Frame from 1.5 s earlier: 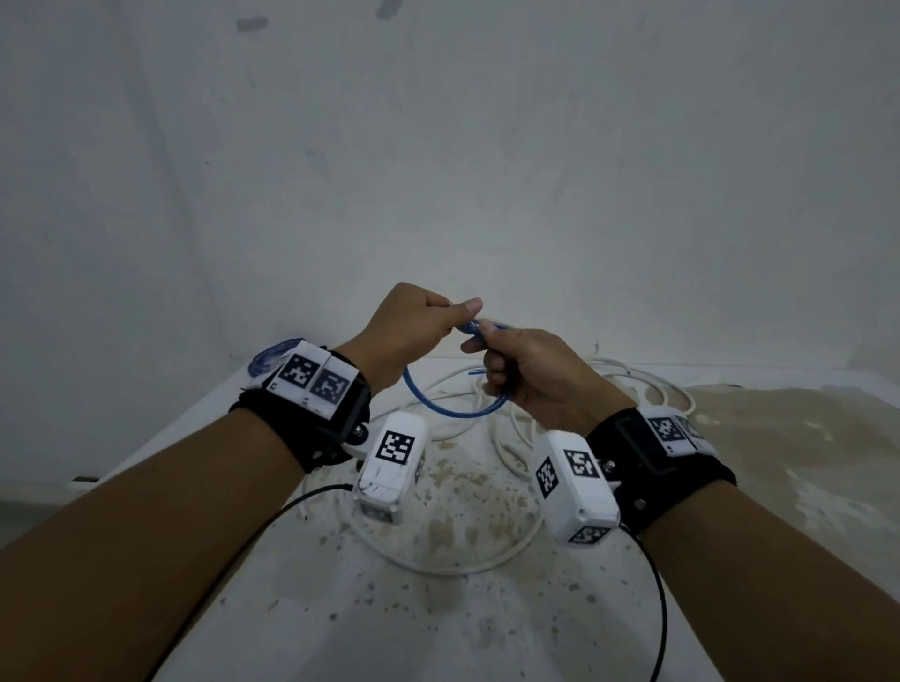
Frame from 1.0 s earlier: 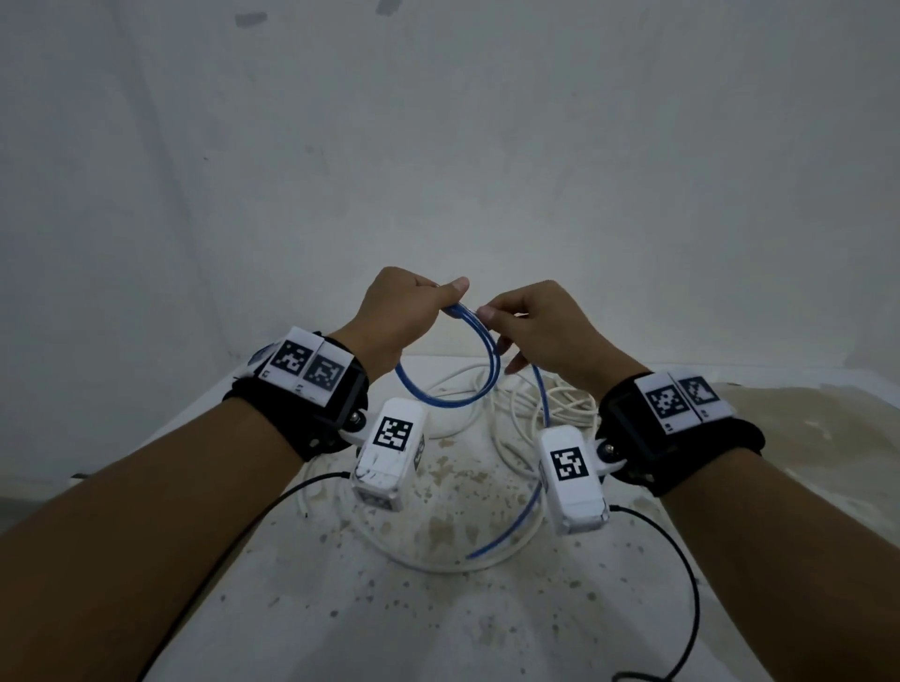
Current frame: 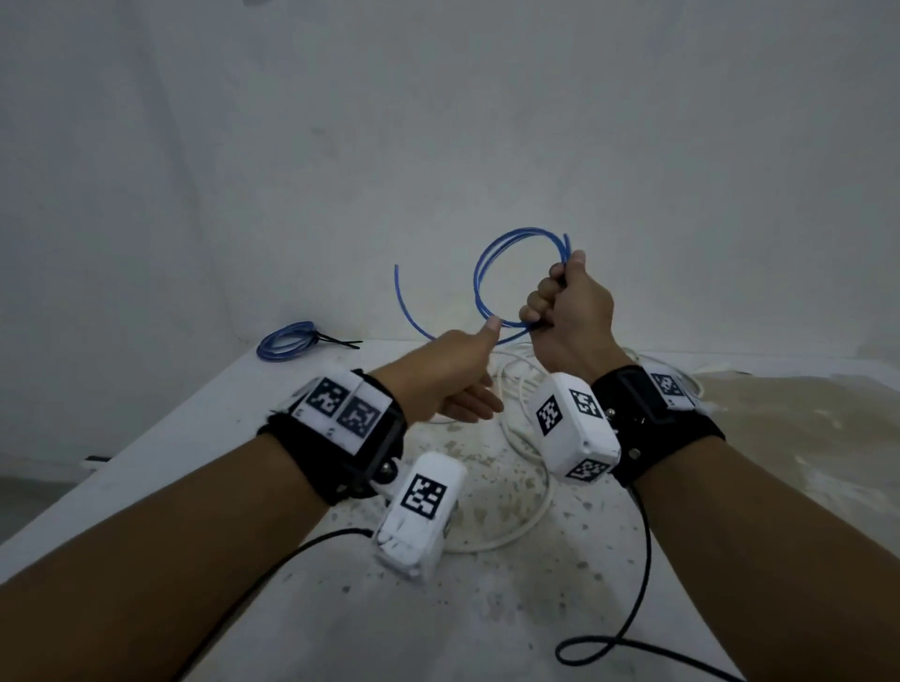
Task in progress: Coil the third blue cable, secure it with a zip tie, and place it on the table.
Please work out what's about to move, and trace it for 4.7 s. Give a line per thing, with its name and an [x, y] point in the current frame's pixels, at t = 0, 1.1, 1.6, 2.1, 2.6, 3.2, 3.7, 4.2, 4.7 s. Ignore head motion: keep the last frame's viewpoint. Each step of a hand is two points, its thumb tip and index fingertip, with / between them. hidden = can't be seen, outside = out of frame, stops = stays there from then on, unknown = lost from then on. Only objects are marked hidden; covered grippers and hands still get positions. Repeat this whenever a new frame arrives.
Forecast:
blue cable: [517, 278] [472, 316] [471, 326] [471, 333] [476, 336] [475, 348] [472, 351] [470, 357] [473, 398]
left hand: [499, 316]/[494, 382] [429, 281]/[450, 292] [414, 276]/[436, 282] [415, 288]/[436, 305] [425, 292]/[444, 299] [421, 297]/[447, 315] [431, 297]/[448, 297] [431, 299]/[451, 305] [438, 308]/[453, 323]
right hand: [578, 256]/[552, 276] [518, 303]/[492, 324] [524, 303]/[482, 312] [533, 307]/[512, 318] [540, 304]/[519, 312] [537, 305]/[520, 317] [515, 310]/[502, 325] [519, 315]/[504, 330] [495, 325]/[492, 346]

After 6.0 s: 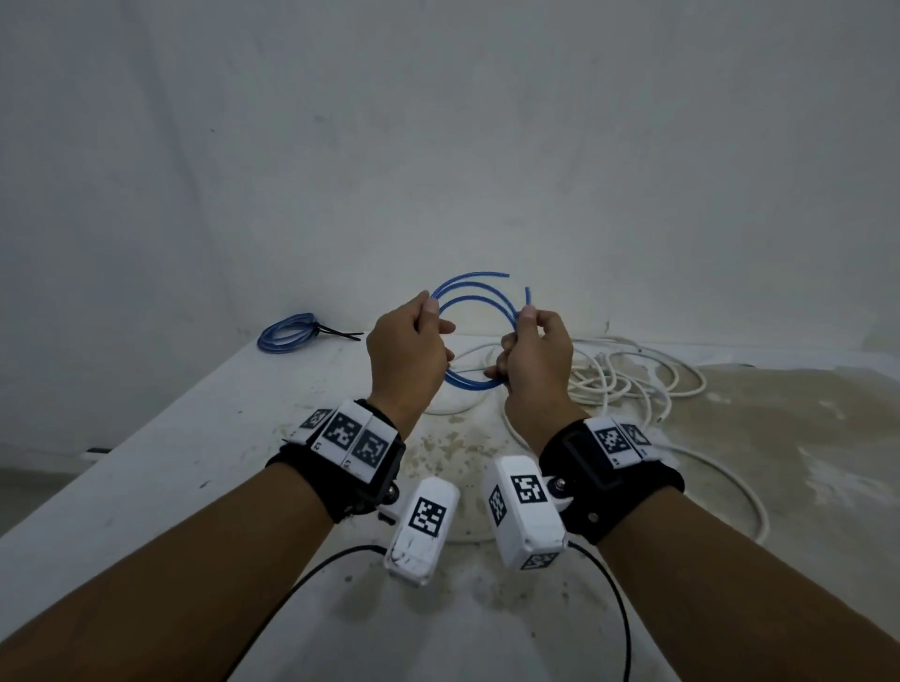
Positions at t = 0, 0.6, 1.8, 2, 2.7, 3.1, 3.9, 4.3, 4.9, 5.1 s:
blue cable: [475, 333] [474, 344] [471, 341] [475, 333] [459, 322] [474, 344] [455, 322] [448, 322] [463, 332] [473, 339]
left hand: [425, 294]/[441, 303] [432, 303]/[452, 305] [430, 286]/[452, 304] [427, 292]/[448, 323] [406, 281]/[437, 283] [434, 298]/[458, 312] [396, 297]/[413, 325] [383, 299]/[412, 315] [413, 311]/[433, 322] [427, 316]/[444, 297]
right hand: [531, 307]/[514, 318] [515, 309]/[503, 322] [507, 303]/[494, 318] [536, 290]/[518, 304] [525, 293]/[500, 305] [511, 287]/[500, 309] [519, 296]/[483, 298] [529, 308]/[484, 312] [505, 304]/[473, 309] [507, 314]/[484, 312]

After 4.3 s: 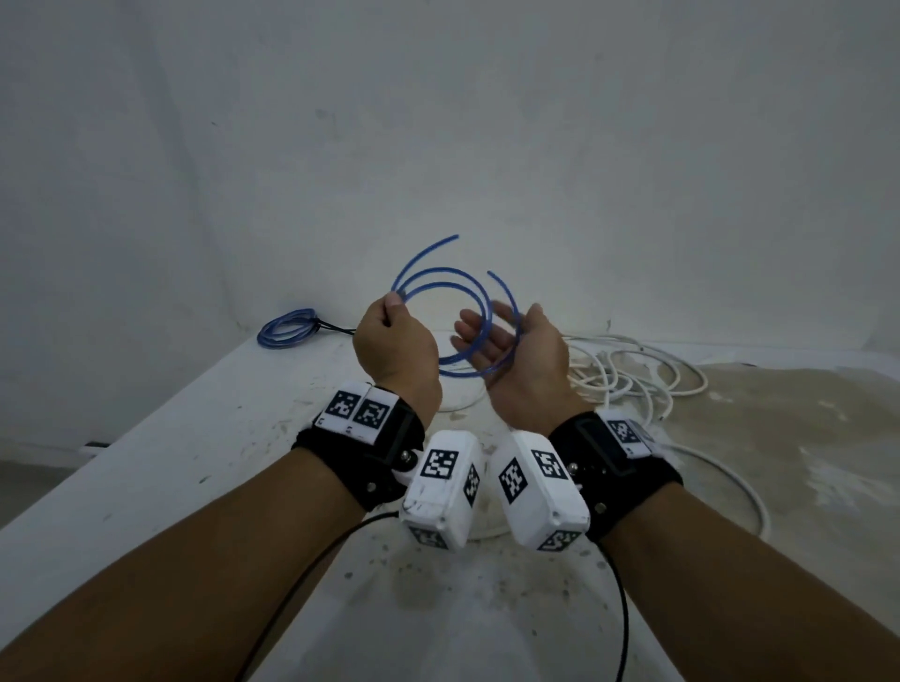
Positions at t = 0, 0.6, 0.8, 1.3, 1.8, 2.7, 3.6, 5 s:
blue cable: [450, 318] [465, 329] [475, 336] [479, 357] [481, 369] [505, 374] [780, 480] [708, 464]
left hand: [385, 294]/[414, 311] [415, 307]/[435, 318] [429, 312]/[446, 293] [454, 319]/[465, 298] [463, 327]/[472, 323] [503, 309]/[504, 329] [798, 407]/[787, 432] [715, 395]/[711, 416]
right hand: [532, 305]/[486, 308] [508, 301]/[476, 306] [509, 311]/[486, 309] [515, 312]/[487, 332] [502, 320]/[486, 344] [538, 340]/[507, 352] outside [815, 422]/[809, 425]

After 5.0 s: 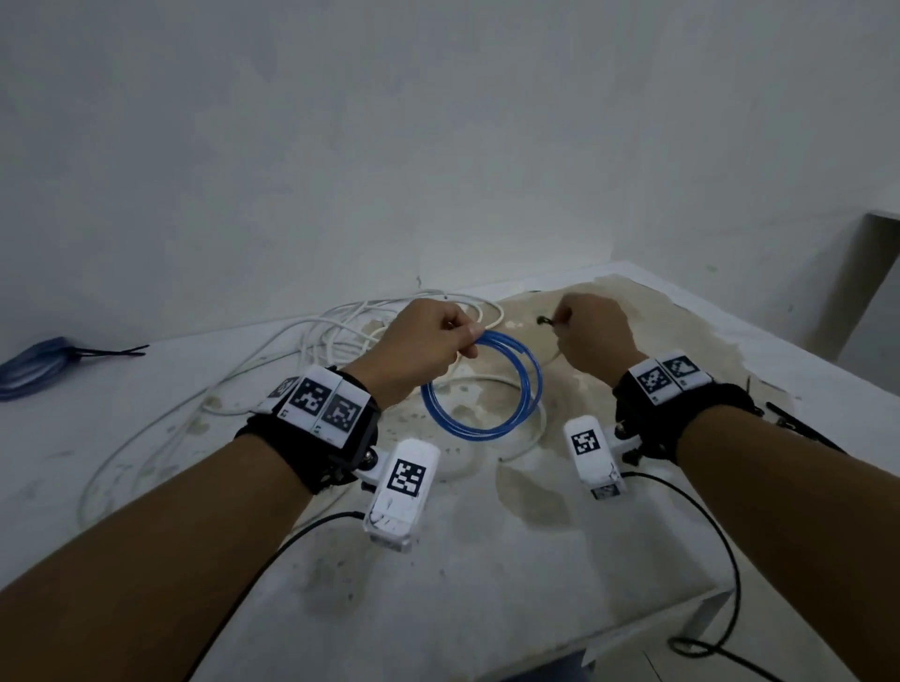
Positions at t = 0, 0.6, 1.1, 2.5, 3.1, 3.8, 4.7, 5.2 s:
blue cable: [482, 385] [341, 368] [265, 337] [273, 355] [280, 365] [275, 364] [295, 358] [297, 343]
black zip tie: [546, 321] [340, 300] [274, 280] [259, 307] [274, 313] [273, 312] [306, 297] [296, 271]
left hand: [476, 324]/[477, 342] [325, 302]/[332, 321] [250, 273]/[271, 281] [246, 302]/[257, 321] [261, 315]/[267, 335] [263, 309]/[268, 332] [293, 301]/[311, 314] [272, 283]/[292, 289]
right hand: [565, 326]/[562, 330] [349, 304]/[344, 313] [267, 278]/[265, 284] [259, 286]/[258, 291] [277, 283]/[276, 288] [275, 289]/[275, 294] [304, 264]/[302, 268] [290, 260]/[298, 276]

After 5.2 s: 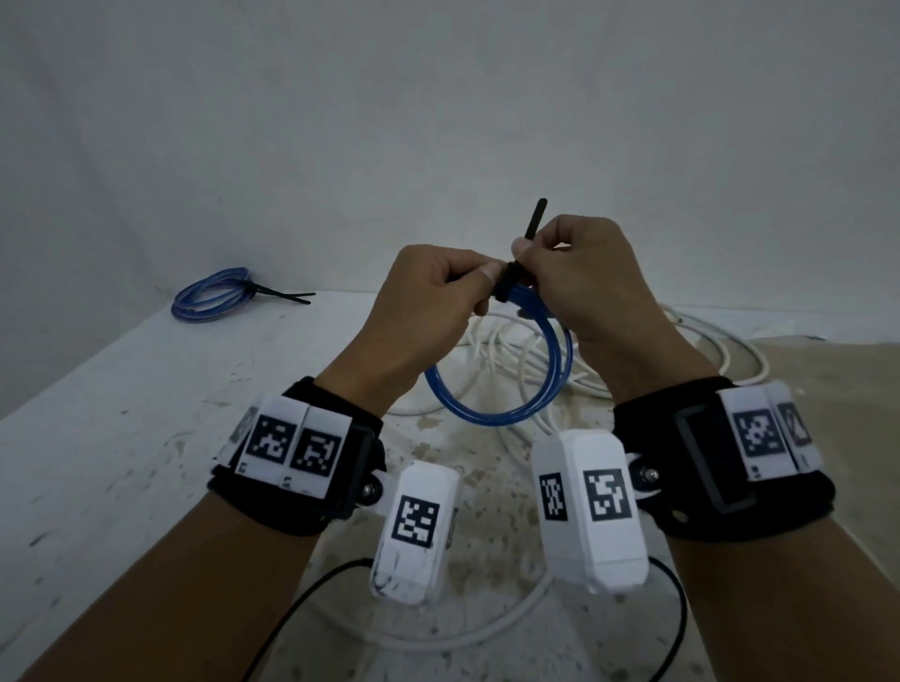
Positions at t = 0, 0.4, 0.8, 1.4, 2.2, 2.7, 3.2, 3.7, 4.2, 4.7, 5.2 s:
blue cable: [499, 359] [508, 363] [518, 367] [489, 326] [480, 354] [494, 356] [425, 265] [214, 294] [206, 265] [211, 285] [197, 289]
black zip tie: [523, 253] [537, 257] [537, 245] [481, 255] [510, 254] [531, 247] [452, 192] [228, 234] [226, 239] hidden hidden
left hand: [488, 265]/[513, 280] [504, 275]/[527, 297] [502, 285]/[531, 295] [460, 247]/[495, 248] [490, 268]/[512, 296] [496, 278]/[503, 315] [374, 147]/[396, 203] [107, 216]/[163, 250] [149, 352]/[161, 369] stops
right hand: [514, 235]/[521, 261] [533, 235]/[538, 256] [537, 229]/[542, 246] [525, 235]/[501, 293] [495, 248]/[482, 271] [509, 251]/[496, 276] [434, 146]/[434, 188] [225, 238]/[224, 263] [220, 244]/[218, 261] [226, 292]/[247, 288] [210, 309]/[231, 308]

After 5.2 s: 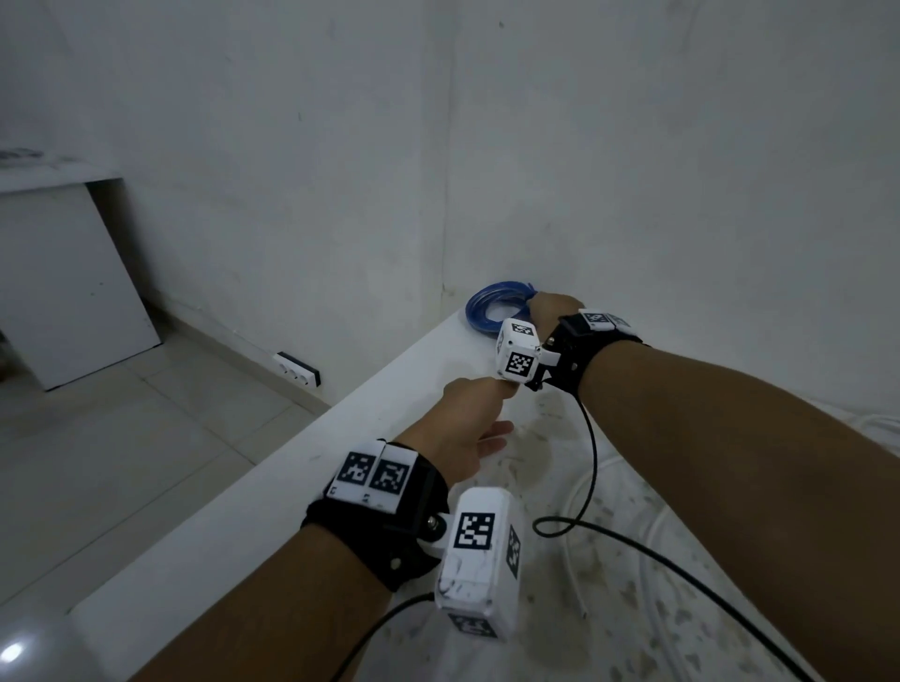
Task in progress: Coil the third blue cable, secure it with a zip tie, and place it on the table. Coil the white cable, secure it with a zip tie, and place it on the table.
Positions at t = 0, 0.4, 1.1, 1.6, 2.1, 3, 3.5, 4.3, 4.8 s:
left hand: [516, 380]/[496, 384] [494, 404]/[508, 397] [762, 476]/[758, 485] outside outside outside [810, 70]/outside [868, 311]/outside [724, 329]/[755, 348]
right hand: [513, 328]/[531, 333] [537, 333]/[550, 320] outside outside outside outside outside outside outside

